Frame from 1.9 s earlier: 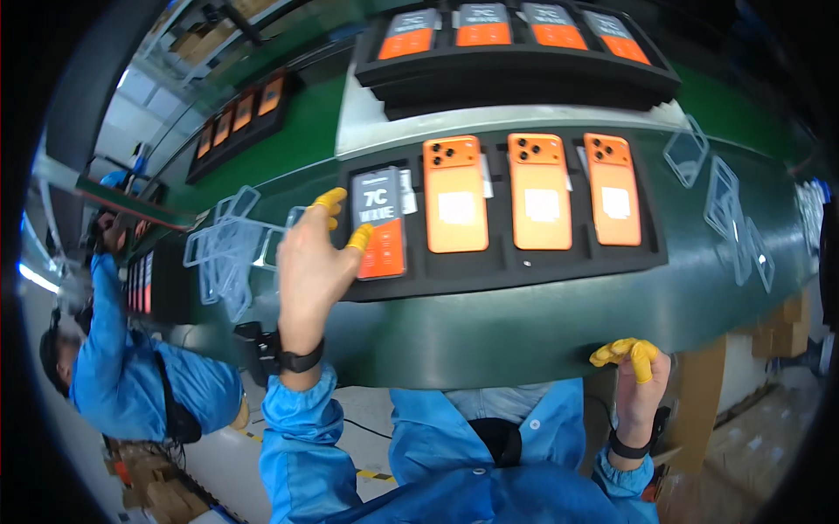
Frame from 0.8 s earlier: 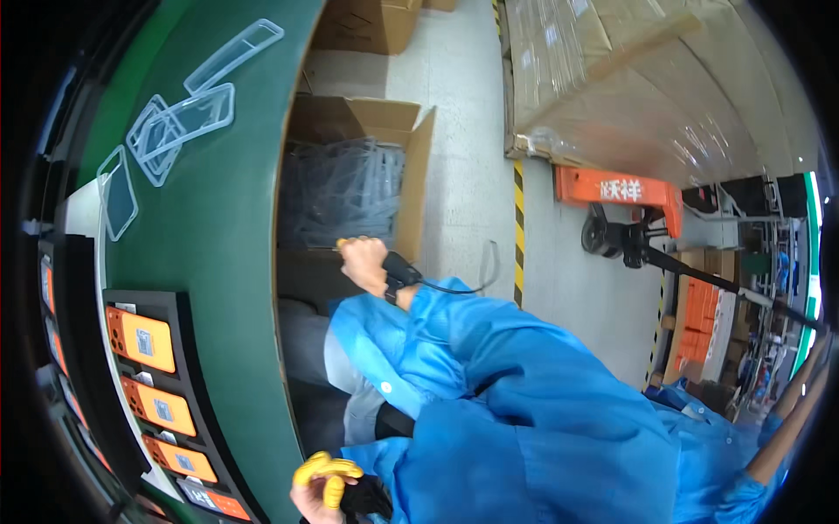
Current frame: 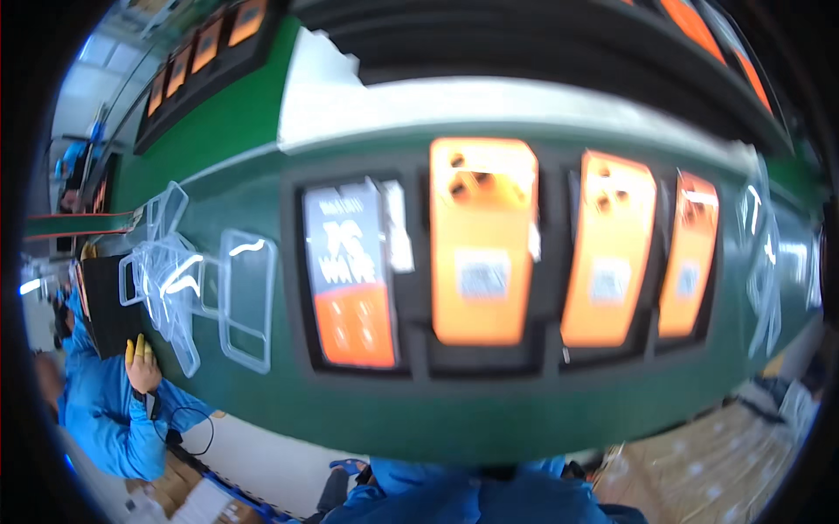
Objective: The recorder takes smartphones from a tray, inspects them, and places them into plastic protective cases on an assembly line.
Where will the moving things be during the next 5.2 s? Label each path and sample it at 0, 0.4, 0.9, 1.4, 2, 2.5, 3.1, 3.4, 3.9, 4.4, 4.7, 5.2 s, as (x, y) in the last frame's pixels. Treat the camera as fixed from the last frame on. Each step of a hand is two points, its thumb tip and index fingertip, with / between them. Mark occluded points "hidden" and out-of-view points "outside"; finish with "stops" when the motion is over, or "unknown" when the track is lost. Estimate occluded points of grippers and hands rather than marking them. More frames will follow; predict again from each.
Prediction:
orange smartphone: (481, 242) (481, 242) (481, 242) (481, 242) (481, 242) (481, 242) (481, 242) (481, 242) (481, 242) (499, 228) (491, 223) (450, 478)
clear plastic phone case: (767, 319) (767, 319) (767, 319) (767, 319) (767, 319) (767, 319) (767, 319) (767, 319) (776, 329) (485, 395) (482, 418) (474, 415)
left hand: (358, 447)/(362, 444) (370, 434)/(379, 433) (154, 329)/(161, 341) (278, 401)/(291, 414) (359, 424)/(371, 438) outside (145, 486)/(197, 498) outside (360, 426)/(360, 359) (516, 267)/(455, 246) (521, 256)/(459, 219) (490, 507)/(461, 442)
right hand: (539, 442)/(542, 438) (564, 376)/(569, 370) (565, 394)/(570, 385) (567, 383)/(571, 378) (569, 367)/(573, 361) (570, 386)/(574, 380) (590, 408)/(595, 406) (677, 439)/(672, 436) (754, 363)/(764, 356) (526, 448)/(517, 427) (531, 439)/(537, 429) (473, 510)/(475, 474)

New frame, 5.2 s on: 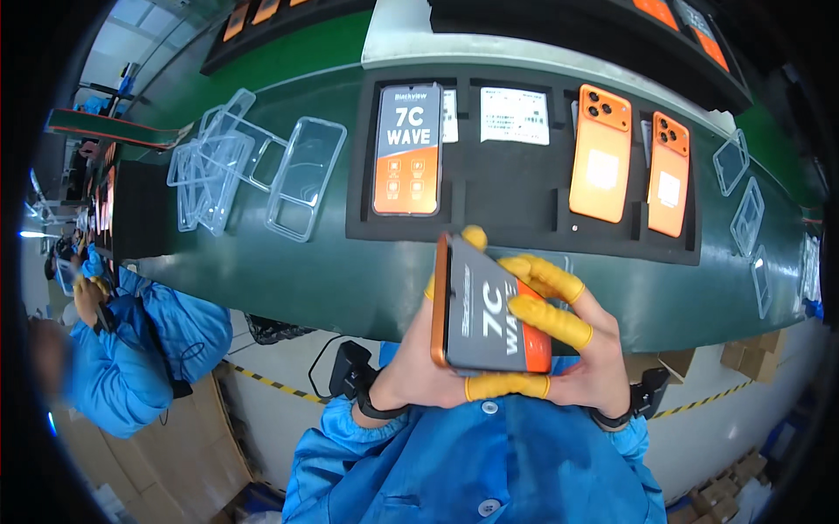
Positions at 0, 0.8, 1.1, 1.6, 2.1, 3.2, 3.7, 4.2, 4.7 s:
orange smartphone: (492, 308) (497, 312) (501, 314) (502, 311) (503, 305) (513, 250) (548, 195) (515, 151) (514, 160)
clear plastic phone case: (503, 284) (491, 279) (501, 304) (503, 307) (504, 304) (514, 250) (549, 196) (515, 150) (514, 160)
left hand: (521, 378)/(503, 259) (441, 348)/(435, 259) (448, 340)/(451, 255) (447, 335)/(444, 263) (454, 331)/(454, 263) (496, 314)/(491, 262) (487, 303)/(466, 244) (435, 309)/(407, 257) (439, 309)/(421, 266)
right hand: (506, 376)/(516, 295) (522, 352)/(511, 314) (541, 355)/(536, 304) (543, 355)/(538, 308) (545, 344)/(544, 302) (517, 314)/(539, 279) (535, 267)/(565, 220) (532, 200)/(549, 190) (723, 186)/(727, 179)

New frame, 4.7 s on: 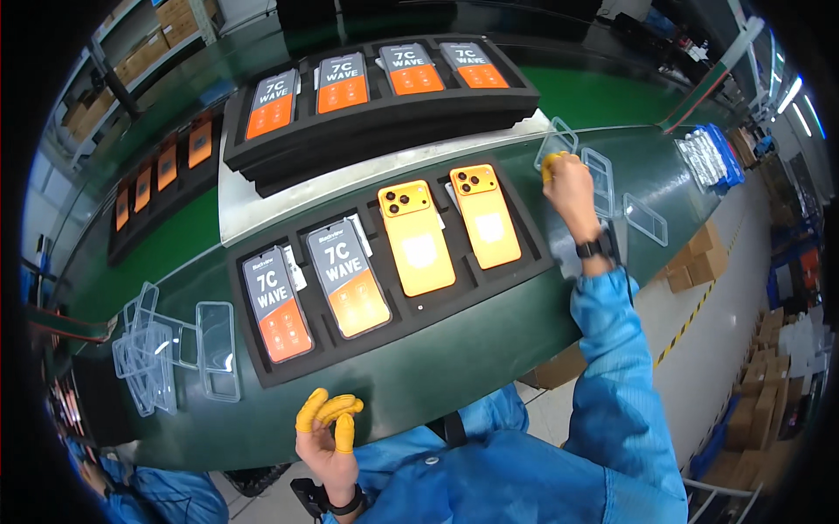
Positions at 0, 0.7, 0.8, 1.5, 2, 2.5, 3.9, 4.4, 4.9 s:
orange smartphone: (416, 238) (416, 238) (416, 238) (421, 226) (390, 431) (374, 419) (391, 409) (387, 408) (384, 406)
clear plastic phone case: (556, 145) (594, 134) (503, 217) (375, 400) (363, 393) (373, 377) (381, 396) (383, 398) (385, 403)
left hand: (346, 414)/(319, 389) (400, 418)/(382, 395) (391, 413)/(356, 386) (351, 427)/(303, 413) (355, 448)/(342, 415) (340, 440)/(332, 423) (376, 456)/(318, 409) (367, 451)/(329, 405) (367, 450)/(326, 402)
right hand: (551, 176)/(551, 167) (594, 175)/(603, 155) (562, 255)/(556, 231) (419, 253)/(442, 210) (424, 385)/(397, 414) (447, 419)/(415, 352) (445, 411)/(424, 367) (439, 407)/(425, 371) (439, 407)/(428, 372)

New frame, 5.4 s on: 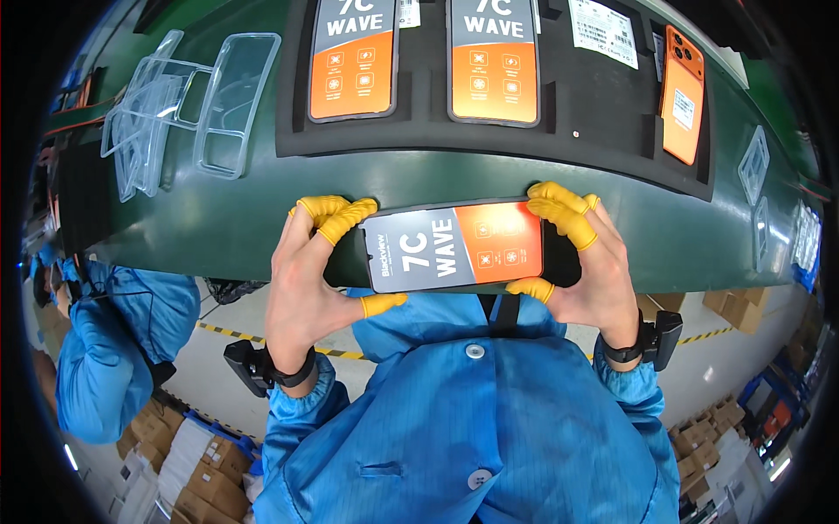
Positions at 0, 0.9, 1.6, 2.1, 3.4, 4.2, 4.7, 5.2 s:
orange smartphone: (454, 245) (472, 227) (444, 212) (404, 155) (597, 61) (602, 68) stops
orange smartphone: (682, 96) (682, 96) (682, 96) (682, 96) (682, 96) (682, 96) (679, 91) (691, 125)
clear plastic phone case: (454, 245) (472, 227) (444, 212) (404, 155) (597, 62) (602, 68) stops
clear plastic phone case: (754, 165) (754, 165) (754, 165) (754, 165) (754, 165) (608, 203) (469, 225) (478, 207)
left hand: (387, 290)/(369, 211) (423, 259)/(380, 184) (357, 214)/(327, 151) (456, 237)/(453, 203) (374, 240)/(359, 203) (456, 229)/(422, 150) (419, 233)/(379, 175) (426, 251)/(378, 188)
right hand: (523, 281)/(534, 210) (524, 254)/(537, 196) (498, 292)/(529, 205) (459, 246)/(497, 168) (661, 109)/(665, 103) (692, 265)/(645, 203) (656, 97)/(692, 103) (739, 154)/(675, 103)

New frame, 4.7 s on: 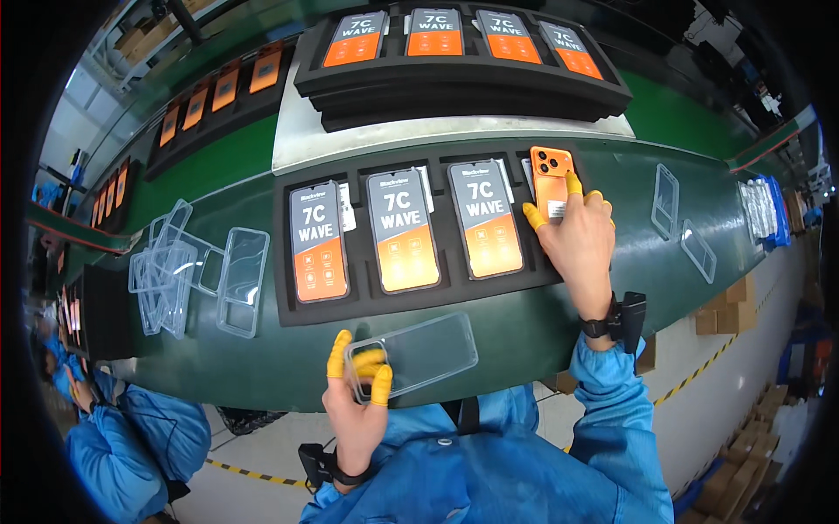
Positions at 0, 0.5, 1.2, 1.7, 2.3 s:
orange smartphone: (556, 196) (537, 240) (409, 372) (420, 363) (421, 364)
left hand: (380, 368)/(349, 333) (385, 379)/(347, 343) (374, 408)/(360, 382) (388, 421)/(359, 380) (404, 411)/(366, 342)
right hand: (540, 211)/(573, 197) (580, 239)/(537, 220) (471, 392)/(469, 332) (476, 379)/(477, 329) (484, 376)/(479, 329)

